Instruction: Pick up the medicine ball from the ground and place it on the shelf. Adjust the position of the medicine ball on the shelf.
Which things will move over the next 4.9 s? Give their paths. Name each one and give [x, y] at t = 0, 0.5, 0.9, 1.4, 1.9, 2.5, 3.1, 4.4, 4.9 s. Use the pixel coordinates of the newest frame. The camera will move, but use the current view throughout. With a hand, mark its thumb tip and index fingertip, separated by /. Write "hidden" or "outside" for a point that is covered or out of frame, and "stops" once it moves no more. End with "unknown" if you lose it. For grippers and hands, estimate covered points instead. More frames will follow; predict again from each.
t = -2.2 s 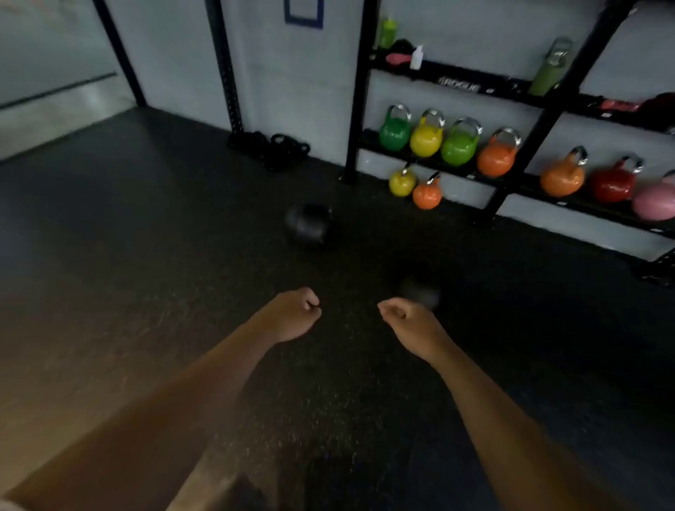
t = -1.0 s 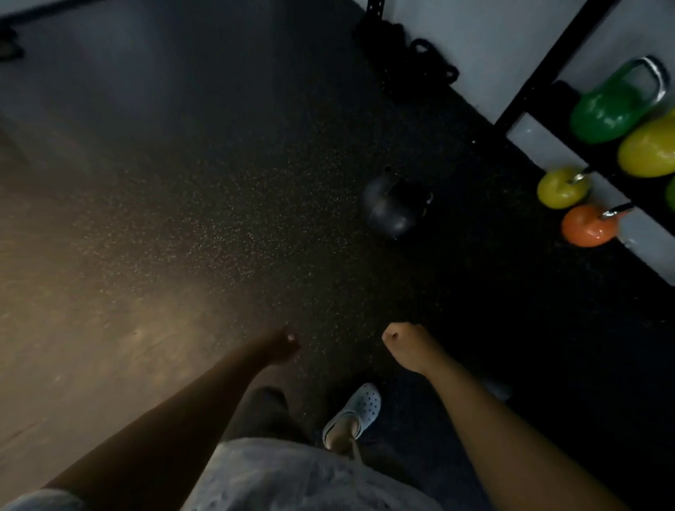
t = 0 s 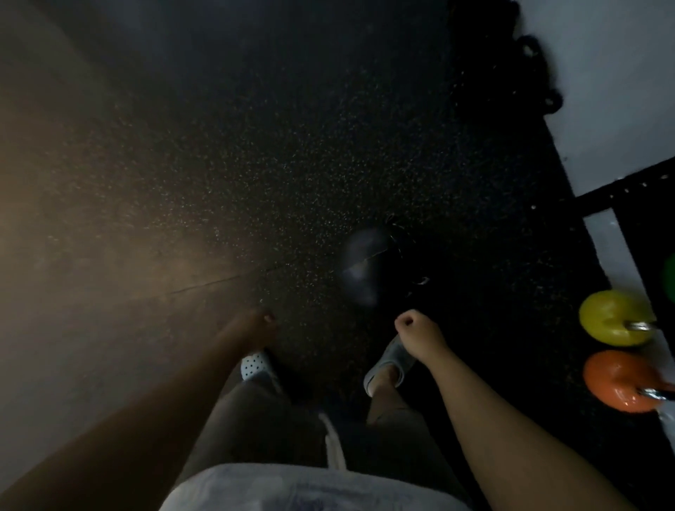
black 2 kg medicine ball with purple tab: [384, 268] [384, 268] [379, 261] [457, 228] outside hidden hidden hidden hidden
left hand: [275, 325]/[274, 323] [346, 259]/[335, 271] [342, 249]/[341, 262] [413, 186]/[400, 208] unknown
right hand: [399, 321]/[396, 324] [413, 240]/[417, 247] [414, 234]/[413, 244] [540, 201]/[523, 220] unknown

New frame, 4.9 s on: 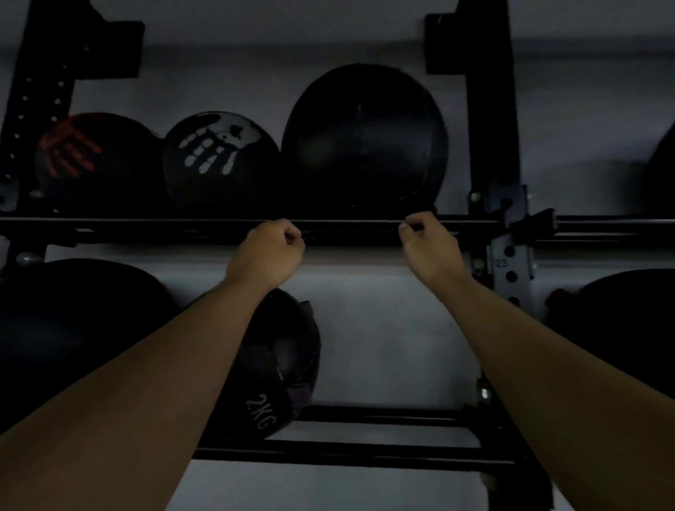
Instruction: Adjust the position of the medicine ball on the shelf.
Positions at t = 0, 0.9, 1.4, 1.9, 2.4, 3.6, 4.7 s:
large black stitched medicine ball: [365, 145] [365, 153] [365, 147] [368, 141] [366, 117] [397, 326] [405, 350]
left hand: [303, 236]/[307, 233] [326, 91]/[303, 95] [329, 93]/[315, 97] [323, 90]/[309, 94] [283, 64]/[259, 83] [279, 294]/[268, 293] [359, 304]/[338, 293]
right hand: [408, 222]/[410, 220] [429, 100]/[427, 114] [434, 101]/[419, 119] [450, 102]/[438, 110] [473, 55]/[456, 79] [548, 299]/[527, 296] [459, 308]/[463, 282]

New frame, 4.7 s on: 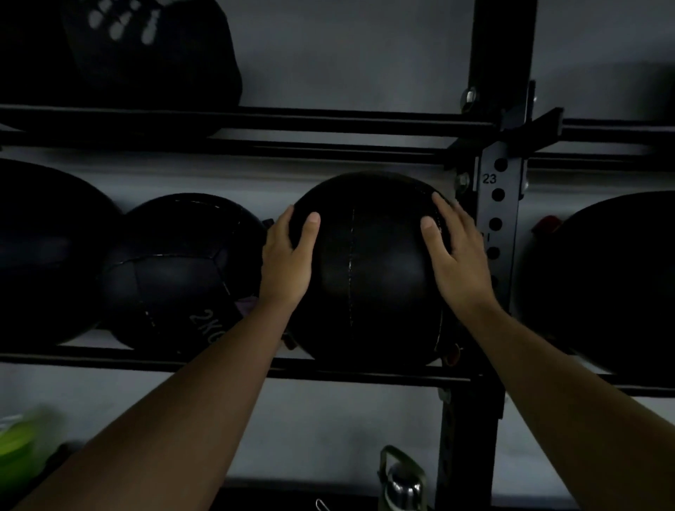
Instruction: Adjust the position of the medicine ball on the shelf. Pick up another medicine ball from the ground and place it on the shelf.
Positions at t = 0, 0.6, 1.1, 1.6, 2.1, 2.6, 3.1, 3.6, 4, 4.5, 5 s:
large black stitched medicine ball: [371, 271] hidden hidden hidden hidden hidden hidden hidden hidden [360, 211] [360, 211]
left hand: [314, 214]/[294, 204] outside outside unknown
right hand: [428, 220]/[438, 193] outside unknown

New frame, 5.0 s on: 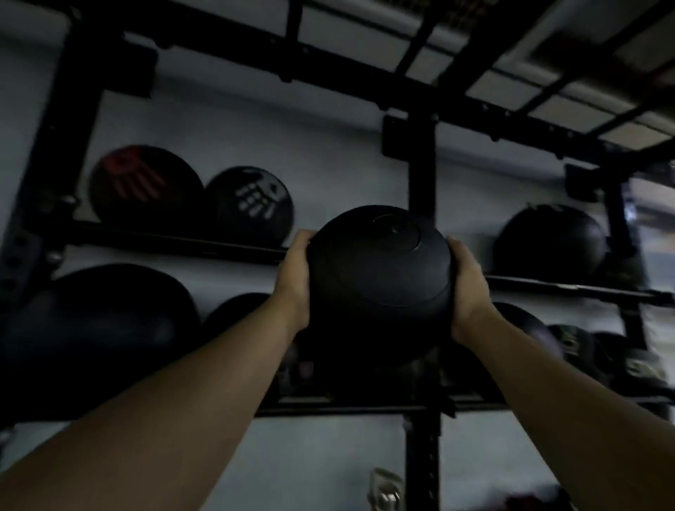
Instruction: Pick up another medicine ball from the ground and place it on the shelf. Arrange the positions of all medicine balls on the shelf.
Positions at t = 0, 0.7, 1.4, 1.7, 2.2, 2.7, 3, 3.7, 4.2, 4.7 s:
large black stitched medicine ball: [364, 379] [364, 379] [364, 379] [364, 379] [364, 379] [364, 379] [364, 379] [364, 379] [409, 337] [406, 337]
small black 6 kg medicine ball: [380, 287] [349, 234] [340, 218] [337, 217] [339, 220] [330, 235] stops
left hand: [320, 232]/[341, 243] [321, 199]/[326, 203] [308, 175]/[317, 186] [312, 179]/[321, 185] [347, 188]/[344, 191] [344, 212]/[341, 204] [344, 214]/[342, 206] [350, 287]/[343, 264] [363, 304]/[337, 299] [356, 312]/[334, 307]
right hand: [443, 237]/[415, 249] [390, 206]/[380, 213] [365, 196]/[358, 192] [357, 189]/[352, 188] [362, 191]/[358, 197] [348, 206]/[343, 205] [349, 206]/[343, 206] [372, 267]/[370, 256] [396, 318]/[411, 309] [400, 315]/[407, 304]

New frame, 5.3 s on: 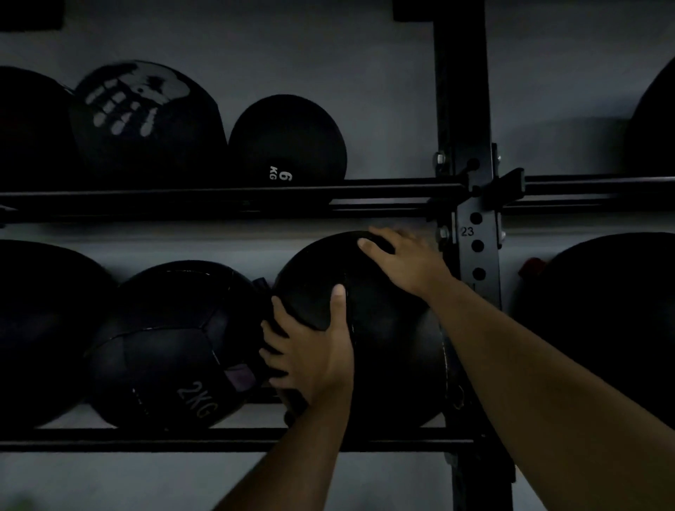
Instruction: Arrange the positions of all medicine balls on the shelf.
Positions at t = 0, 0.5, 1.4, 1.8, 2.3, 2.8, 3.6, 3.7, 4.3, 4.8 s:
black 2 kg medicine ball with purple tab: [175, 346] [175, 346] [175, 346] [175, 346] [175, 346] [175, 346] [162, 348] [164, 345] [187, 342] [189, 332]
left hand: [335, 286]/[279, 297] [307, 302]/[273, 289] [309, 307]/[280, 301] [299, 260]/[292, 276] [291, 291]/[277, 272] [296, 289]/[281, 274] [115, 274]/[109, 257] [130, 275]/[126, 255] [142, 278]/[129, 271] [142, 260]/[147, 258]
right hand: [359, 241]/[371, 228] [375, 256]/[387, 245] [387, 287]/[409, 254] [414, 294]/[439, 274] [412, 283]/[432, 265] [405, 287]/[432, 268] [130, 316]/[179, 287] [117, 322]/[172, 289] [189, 292]/[206, 267] [168, 276]/[203, 258]

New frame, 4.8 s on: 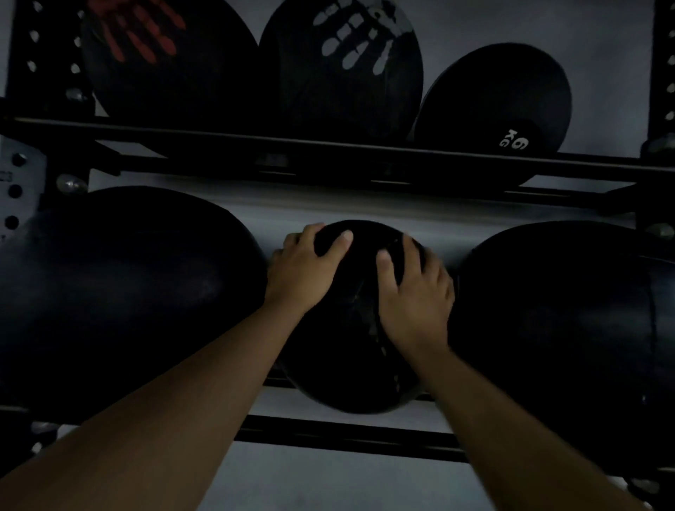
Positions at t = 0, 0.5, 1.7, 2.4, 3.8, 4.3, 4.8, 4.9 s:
black 2 kg medicine ball with purple tab: [361, 316] [362, 330] [385, 320] stops
small black 6 kg medicine ball: [494, 114] [494, 114] [494, 114] [494, 114] [494, 114] [495, 120] [475, 116] [472, 116]
large plain black medicine ball: [121, 300] [121, 300] [163, 306] [174, 307] [187, 224] stops
left hand: [346, 229]/[321, 226] [344, 272]/[328, 244] [70, 220]/[78, 191] [30, 229]/[39, 206] [513, 100]/[481, 82] [538, 40]/[488, 38] [518, 42]/[497, 44] [509, 43]/[491, 48]
right hand: [379, 250]/[397, 233] [398, 256]/[389, 245] [114, 219]/[159, 199] [106, 224]/[164, 199] [637, 107]/[630, 91] [580, 38]/[572, 42] [541, 43]/[523, 71] [540, 38]/[521, 64]

